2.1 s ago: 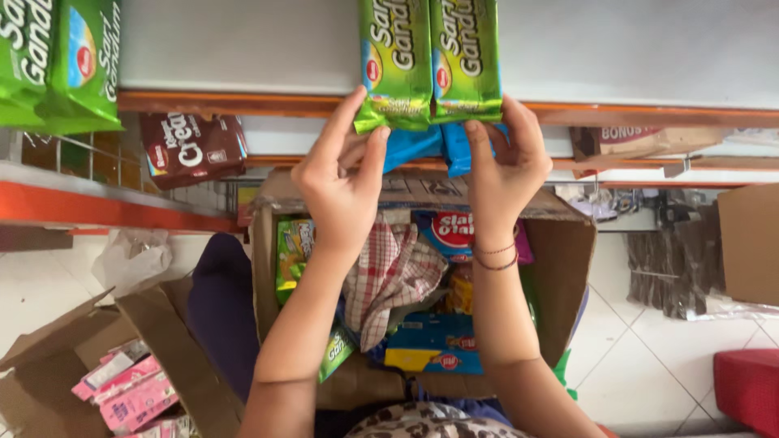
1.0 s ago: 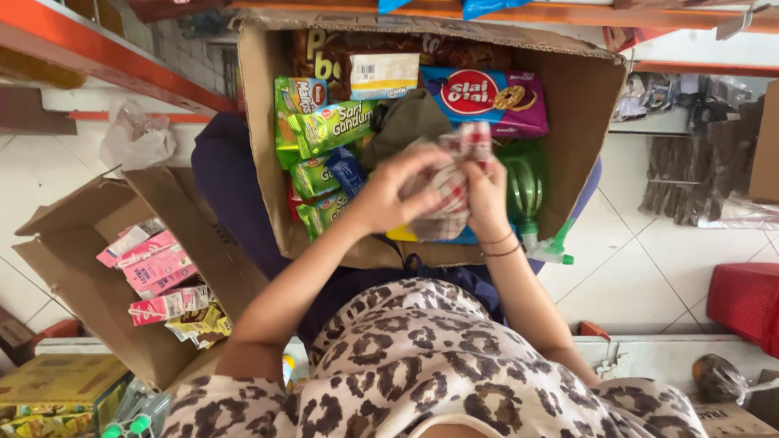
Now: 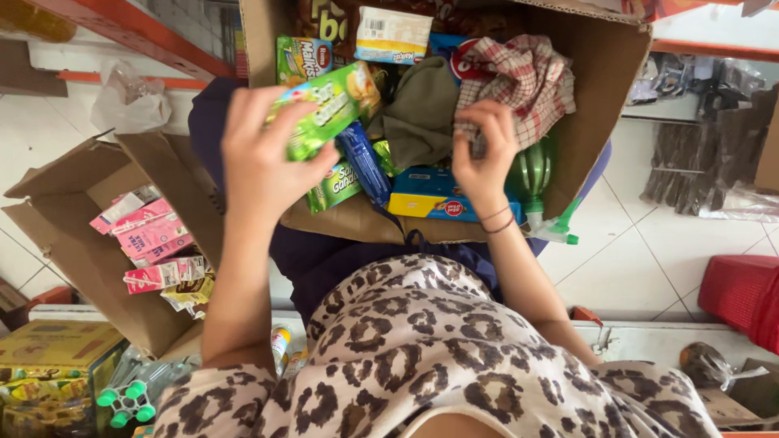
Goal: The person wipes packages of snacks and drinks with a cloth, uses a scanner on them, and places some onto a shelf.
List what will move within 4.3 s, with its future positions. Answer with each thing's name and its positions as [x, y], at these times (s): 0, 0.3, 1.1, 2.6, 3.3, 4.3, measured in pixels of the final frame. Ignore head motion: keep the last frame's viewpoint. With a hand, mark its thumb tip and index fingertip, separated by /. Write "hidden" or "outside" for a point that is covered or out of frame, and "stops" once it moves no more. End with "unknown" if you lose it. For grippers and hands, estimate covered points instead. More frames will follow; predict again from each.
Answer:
olive green cloth: [420, 112] [423, 114] [427, 117] [500, 142] [469, 193] [509, 119]
green and yellow Sari Gandum biscuit pack: [326, 107] [420, 94] [550, 137] [514, 76] [575, 90] [532, 62]
left hand: [325, 142]/[308, 109] [346, 176]/[316, 151] [417, 104]/[408, 75] [469, 199]/[487, 160] [428, 224]/[438, 196] [507, 184]/[517, 150]
right hand: [462, 133]/[464, 117] [457, 150]/[416, 103] [586, 132]/[543, 109] [518, 107]/[493, 87] [636, 71]/[583, 33] [542, 110]/[526, 75]

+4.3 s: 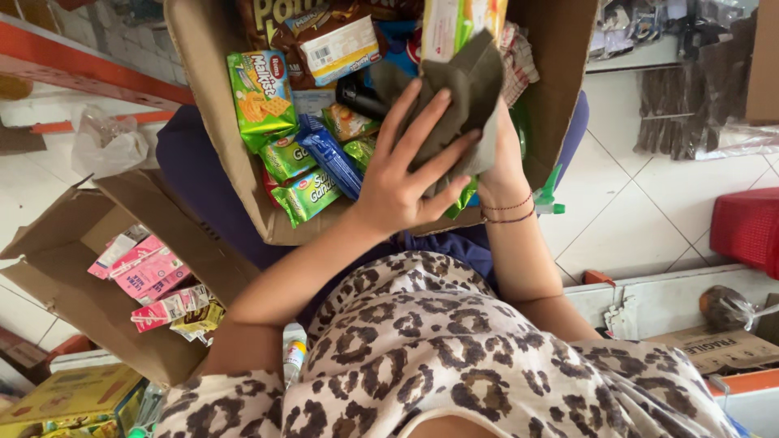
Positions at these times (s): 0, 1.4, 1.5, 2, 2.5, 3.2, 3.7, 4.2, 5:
red and white checked cloth: [516, 61] [492, 58] [492, 61] [515, 70] [475, 63] [395, 40] [520, 195] [506, 66] [445, 104]
olive green cloth: [450, 109] [330, 65] stops
green and yellow Sari Gandum biscuit pack: [463, 49] [554, 135] [553, 135] [453, 193] [452, 176] [449, 156] [524, 55] [465, 185] [508, 153]
black handheld barcode scanner: [359, 95] [359, 95] [359, 95] [359, 95] [359, 95] [359, 95] [359, 95] [359, 95] [372, 121]
left hand: [467, 173]/[469, 138] [463, 82]/[483, 21] [471, 75]/[489, 32] [496, 117]/[493, 52] [444, 98]/[416, 26] [429, 75]/[412, 43] [487, 223]/[515, 181] [477, 103]/[467, 33] [377, 123]/[393, 106]
right hand: [494, 93]/[473, 60] [576, 150]/[535, 123] [577, 153]/[537, 124] [477, 145]/[459, 126] [488, 134]/[451, 119] [444, 169]/[460, 105] [541, 93]/[523, 55] [497, 145]/[481, 118] [552, 151]/[493, 130]

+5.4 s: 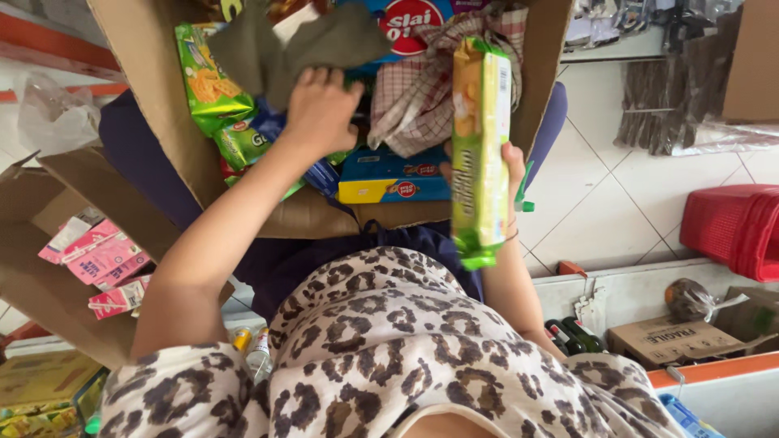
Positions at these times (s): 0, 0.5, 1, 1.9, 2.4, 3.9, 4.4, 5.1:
red and white checked cloth: [420, 95] [420, 95] [420, 95] [420, 95] [420, 95] [420, 95] [420, 95] [405, 104]
green and yellow Sari Gandum biscuit pack: [481, 148] [463, 133] [452, 139] [403, 106] outside outside hidden hidden
black handheld barcode scanner: [355, 116] [384, 124] [375, 138] [385, 157] [389, 164] stops
left hand: [342, 132]/[349, 96] [360, 159]/[354, 109] [351, 175]/[345, 126] [392, 106]/[391, 65] outside outside [377, 118]/[404, 70] [402, 155]/[413, 117]
right hand: [501, 147]/[462, 134] [477, 161]/[452, 111] [458, 172]/[438, 112] [414, 177]/[460, 91] [491, 75]/[525, 9] outside [467, 68]/[494, 32] [432, 106]/[412, 87]

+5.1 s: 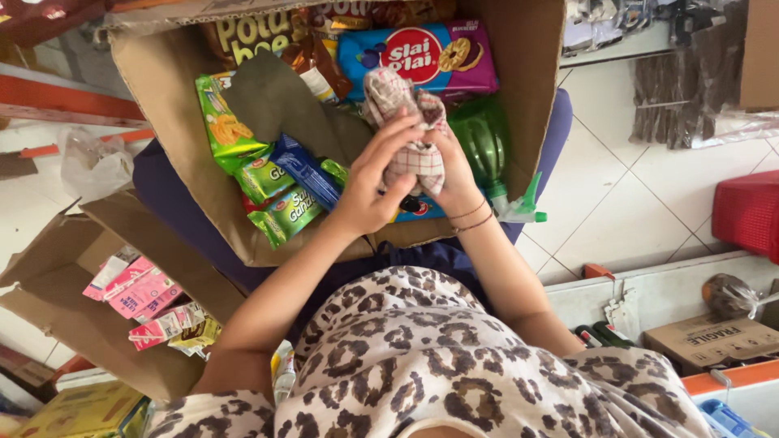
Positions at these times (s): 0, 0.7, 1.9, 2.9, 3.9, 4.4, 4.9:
red and white checked cloth: [408, 128] [433, 85] [231, 126] stops
olive green cloth: [286, 107] [319, 131] [276, 144] [378, 157] [375, 118] [388, 134] [293, 157]
left hand: [408, 175]/[416, 140] [279, 145]/[264, 134] [248, 154]/[230, 120] [359, 144]/[351, 139] [375, 132]/[370, 129] [369, 136]/[345, 137] [294, 163]/[293, 137]
right hand: [436, 126]/[416, 108] [464, 83]/[465, 48] [336, 146]/[323, 132] [420, 140]/[412, 154] [409, 118]/[408, 99] [445, 95]/[386, 94] [353, 144]/[326, 131]

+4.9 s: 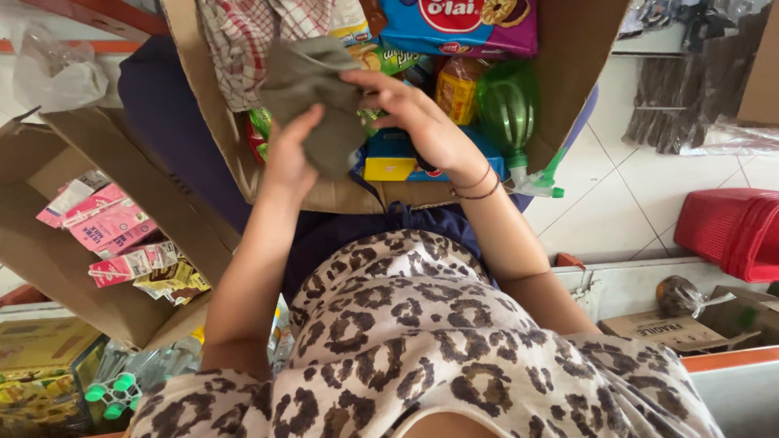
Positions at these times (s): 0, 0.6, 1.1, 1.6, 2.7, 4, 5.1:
olive green cloth: [316, 100] [292, 111] [375, 78] [453, 126] [455, 153] [482, 160] [398, 92]
green and brown Sari Gandum biscuit pack: hidden [388, 117] [436, 98] [496, 50] [493, 31] [541, 46] [475, 107]
left hand: [316, 106]/[314, 77] [267, 121]/[293, 101] [386, 133]/[347, 57] [461, 198]/[473, 151] [460, 205]/[466, 147] [461, 201]/[481, 161] [301, 89]/[295, 37]
right hand: [391, 93]/[359, 75] [401, 125]/[379, 94] [447, 114]/[448, 29] [519, 59]/outside [524, 40]/[485, 7] [570, 66]/[523, 38] [511, 94]/[476, 71]

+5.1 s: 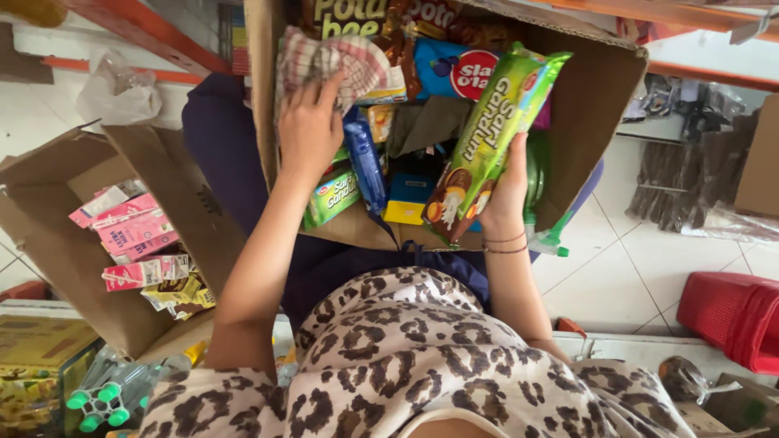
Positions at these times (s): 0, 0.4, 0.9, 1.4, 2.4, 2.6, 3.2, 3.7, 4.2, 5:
red and white checked cloth: [329, 71] [355, 104] [465, 100] [484, 142] [441, 148] [470, 165] [470, 124] [406, 61] [330, 73] [330, 73]
green and brown Sari Gandum biscuit pack: [493, 144] [444, 145] [425, 202] [492, 92] [536, 98] [531, 80] [461, 97] [437, 181] [535, 165] [522, 164]
left hand: [342, 113]/[344, 70] [341, 141]/[323, 98] [453, 162]/[443, 95] [445, 189]/[458, 135] [465, 206]/[439, 152] [464, 211]/[455, 177] [459, 185]/[460, 170] [415, 88]/[403, 62] [415, 126]/[419, 94] [408, 202]/[408, 128]
right hand: [526, 135]/[495, 113] [463, 133]/[453, 106] [456, 143]/[427, 139] [501, 144]/[490, 109] [559, 113]/[537, 75] [524, 117]/[557, 69] [479, 143]/[456, 125] [451, 164]/[422, 163] [568, 163]/[523, 144] [559, 153]/[517, 137]

